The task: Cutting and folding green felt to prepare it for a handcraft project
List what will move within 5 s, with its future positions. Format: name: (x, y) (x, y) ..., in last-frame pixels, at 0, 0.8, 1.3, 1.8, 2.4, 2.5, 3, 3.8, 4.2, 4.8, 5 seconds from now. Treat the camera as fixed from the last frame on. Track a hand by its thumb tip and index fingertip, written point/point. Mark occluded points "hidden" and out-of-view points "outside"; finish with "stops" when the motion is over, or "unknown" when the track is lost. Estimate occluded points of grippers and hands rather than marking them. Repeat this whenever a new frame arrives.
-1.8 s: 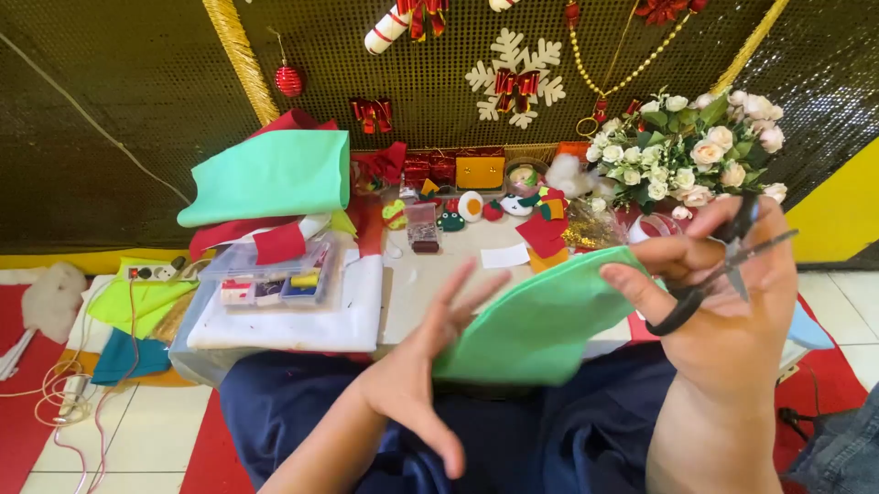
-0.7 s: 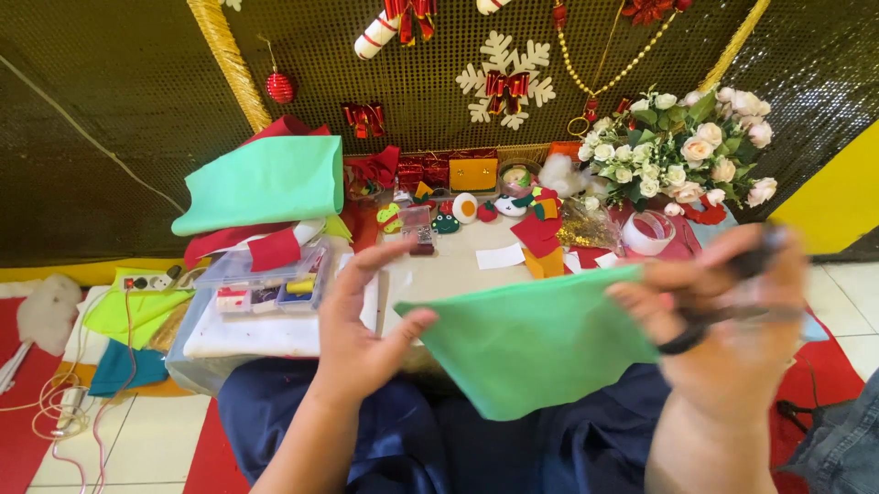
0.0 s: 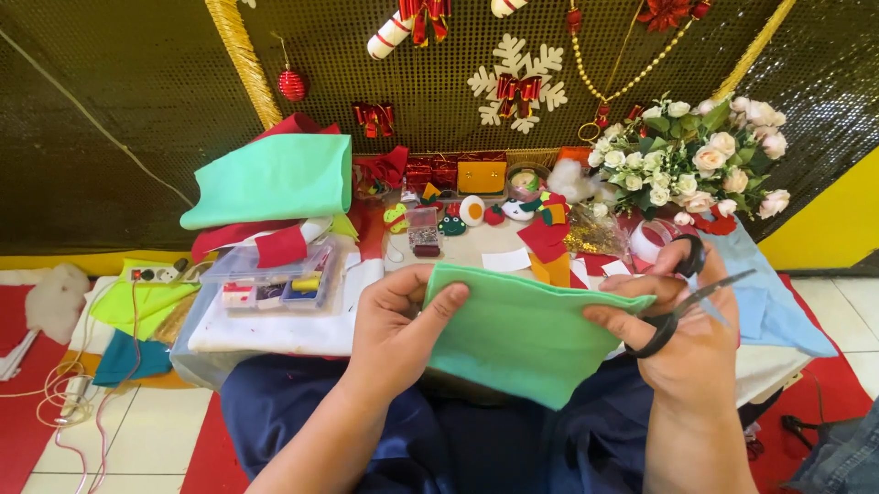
green felt sheet: (522, 332) (536, 325) (538, 339) (531, 339) (529, 322) (537, 324) (515, 348) (520, 359) (530, 325) (526, 315) (523, 313)
black-handled scissors: (687, 299) (718, 296) (722, 303) (714, 301) (702, 301) (699, 298) (621, 305) (622, 298) (760, 287) (790, 289) (785, 290)
left hand: (460, 295)/(462, 286) (455, 286)/(464, 270) (473, 304)/(460, 274) (463, 303)/(450, 283) (474, 308)/(460, 271) (472, 304)/(459, 270) (484, 312)/(479, 303) (507, 330)/(494, 328) (460, 320)/(453, 310) (409, 287)/(415, 269) (409, 288)/(414, 270)
right hand: (600, 319)/(665, 272) (622, 302)/(688, 268) (627, 298)/(692, 273) (625, 298)/(690, 275) (605, 300)/(687, 267) (613, 301)/(695, 258) (569, 334)/(621, 282) (555, 312)/(625, 264) (653, 282)/(751, 251) (689, 278)/(777, 265) (685, 283)/(772, 265)

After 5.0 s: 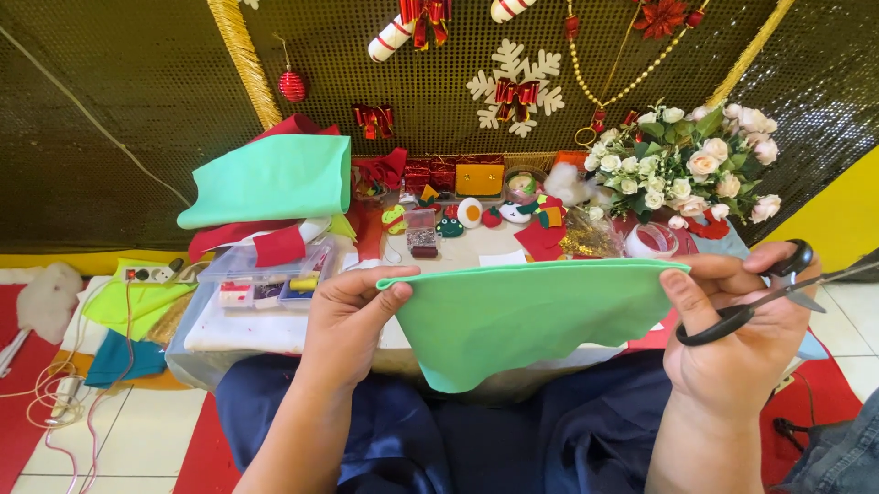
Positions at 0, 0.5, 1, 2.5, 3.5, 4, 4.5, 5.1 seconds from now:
green felt sheet: (519, 316) (523, 320) (476, 349) (474, 324) (492, 291) (495, 263) (516, 266) (466, 276)
black-handled scissors: (772, 294) (772, 297) (647, 329) (637, 307) (614, 268) (625, 265) (636, 238) (580, 276)
left hand: (406, 290)/(411, 273) (399, 293)/(416, 277) (382, 316)/(384, 284) (412, 283)/(403, 269) (432, 306)/(439, 222) (431, 258)/(394, 176) (435, 271)/(409, 188) (407, 256)/(371, 190)
right hand: (677, 287)/(759, 269) (678, 288)/(756, 272) (599, 346)/(644, 307) (586, 311)/(632, 288) (548, 290)/(596, 240) (557, 256)/(616, 241) (576, 226)/(624, 215) (522, 285)/(566, 250)

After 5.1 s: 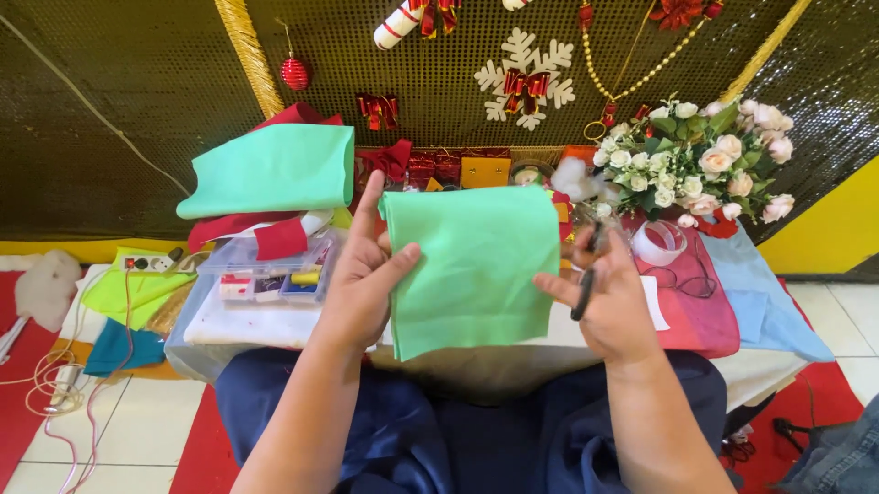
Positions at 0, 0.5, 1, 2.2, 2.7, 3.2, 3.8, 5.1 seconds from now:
green felt sheet: (472, 269) (483, 275) (505, 286) (465, 247) (474, 285) (480, 306) (454, 271) (484, 316)
black-handled scissors: (591, 270) (627, 268) (632, 274) (592, 287) (605, 280) (514, 302) (427, 317) (517, 335)
left hand: (412, 248)/(375, 179) (426, 275)/(364, 176) (456, 281)/(418, 196) (370, 272)/(397, 241) (434, 286)/(419, 251) (463, 304)/(456, 271) (393, 345)/(453, 281) (473, 322)/(472, 303)
right hand: (530, 279)/(576, 244) (561, 275)/(606, 250) (558, 287)/(612, 257) (528, 300)/(566, 255) (557, 297)/(598, 258) (466, 322)/(505, 277) (443, 348)/(451, 312) (470, 365)/(498, 321)

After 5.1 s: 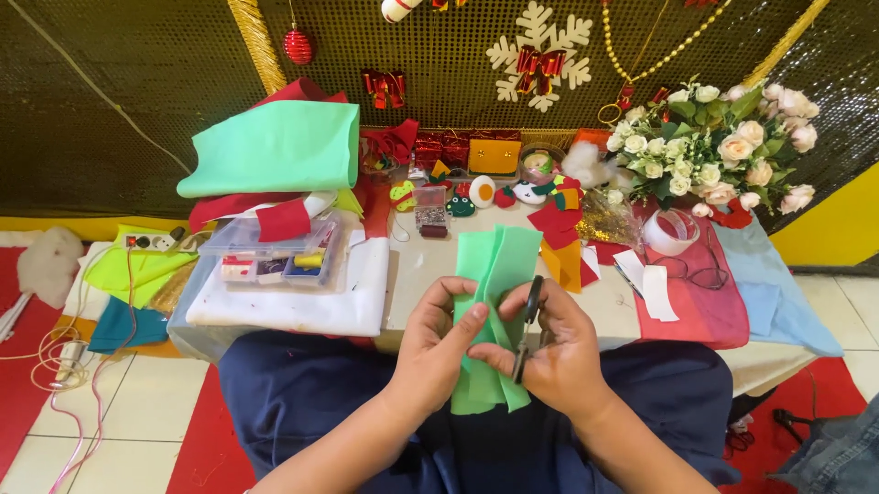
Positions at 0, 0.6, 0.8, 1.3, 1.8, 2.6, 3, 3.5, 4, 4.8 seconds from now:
green felt sheet: (493, 309) (549, 290) (571, 297) (594, 281) (597, 306) (502, 320) (500, 325) (524, 291) (561, 256) (495, 254)
black-handled scissors: (527, 329) (769, 279) (761, 283) (824, 270) (723, 191) (669, 412) (707, 367) (655, 263) (760, 193) (728, 285)
left hand: (481, 315)/(481, 295) (400, 281)/(419, 263) (436, 291)/(473, 278) (411, 278)/(419, 265) (524, 280)/(533, 261) (455, 269)/(442, 275) (464, 269)/(445, 254) (447, 250)/(460, 243) (458, 306)/(468, 241) (428, 254)/(457, 239)
right hand: (478, 359)/(508, 315) (696, 285)/(717, 256) (693, 289)/(708, 253) (752, 274)/(758, 240) (660, 312)/(653, 252) (615, 363)/(669, 361) (635, 375)/(675, 329) (628, 268)/(618, 250) (683, 206)/(721, 224) (687, 321)/(629, 252)

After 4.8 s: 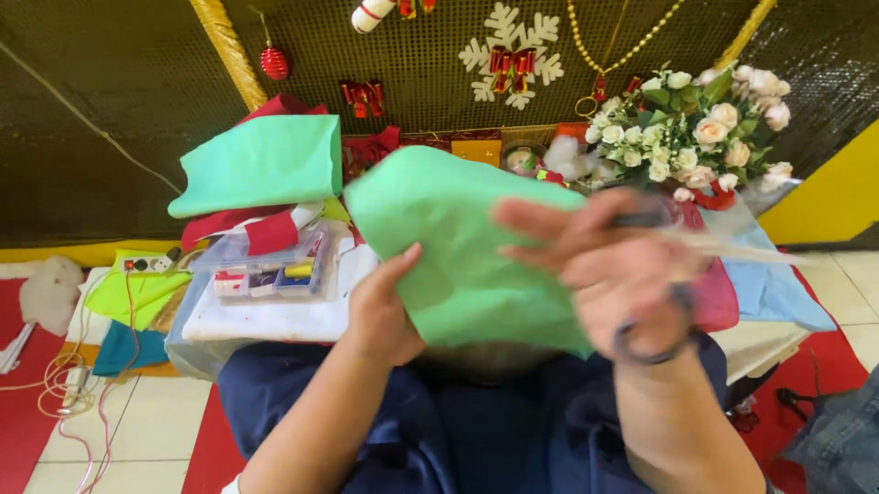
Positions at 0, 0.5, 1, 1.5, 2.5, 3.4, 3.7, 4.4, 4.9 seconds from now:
green felt sheet: (474, 250) (470, 248) (470, 260) (470, 292) (463, 82) (470, 304) (459, 295) (458, 278) (457, 276)
black-handled scissors: (673, 261) (647, 254) (664, 264) (654, 265) (599, 103) (497, 283) (480, 268) (505, 208) (476, 277)
left hand: (409, 254)/(437, 238) (371, 256)/(414, 236) (360, 261)/(384, 174) (381, 235)/(350, 172) (384, 94)/(362, 51) (427, 321)/(414, 325) (425, 314)/(394, 288) (468, 382)/(475, 330) (474, 387)/(476, 336)
right hand: (634, 296)/(584, 237) (589, 276)/(641, 228) (598, 279)/(663, 239) (586, 264)/(651, 237) (622, 96)/(620, 82) (502, 347)/(532, 331) (487, 337)/(518, 320) (506, 220)/(527, 222) (495, 351)/(522, 333)

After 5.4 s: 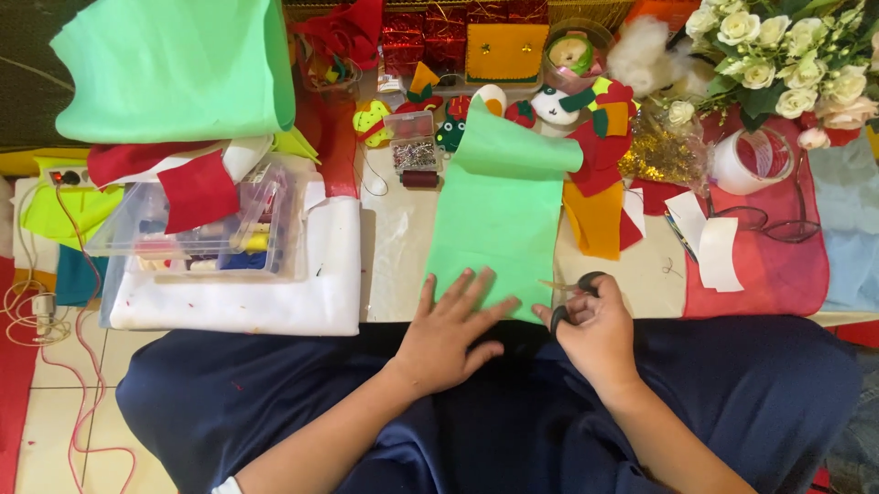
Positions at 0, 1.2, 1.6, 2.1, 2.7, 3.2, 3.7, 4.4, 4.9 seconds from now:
green felt sheet: (500, 213) (505, 219) (503, 220) (503, 219) (503, 218) (505, 215) (503, 218) (497, 224) (497, 237)
black-handled scissors: (569, 294) (608, 243) stops
white paper rectangle: (718, 254) (739, 234) (611, 239) (504, 283) (503, 284) (504, 283) (636, 238) stops
left hand: (504, 352)/(512, 298) (502, 354)/(507, 293) (496, 367)/(508, 305) (487, 373)/(504, 316) (478, 326)/(480, 310) (474, 320)/(476, 305) (490, 337)/(492, 284) (434, 295)/(404, 260) (445, 317)/(446, 292)
right hand: (539, 308)/(577, 289) (755, 233)/(761, 230) (620, 249)/(647, 205) (504, 294)/(504, 278) (493, 308)/(493, 268) (493, 311)/(500, 264) (535, 319)/(558, 286) (541, 320)/(577, 290) (554, 329)/(552, 273)

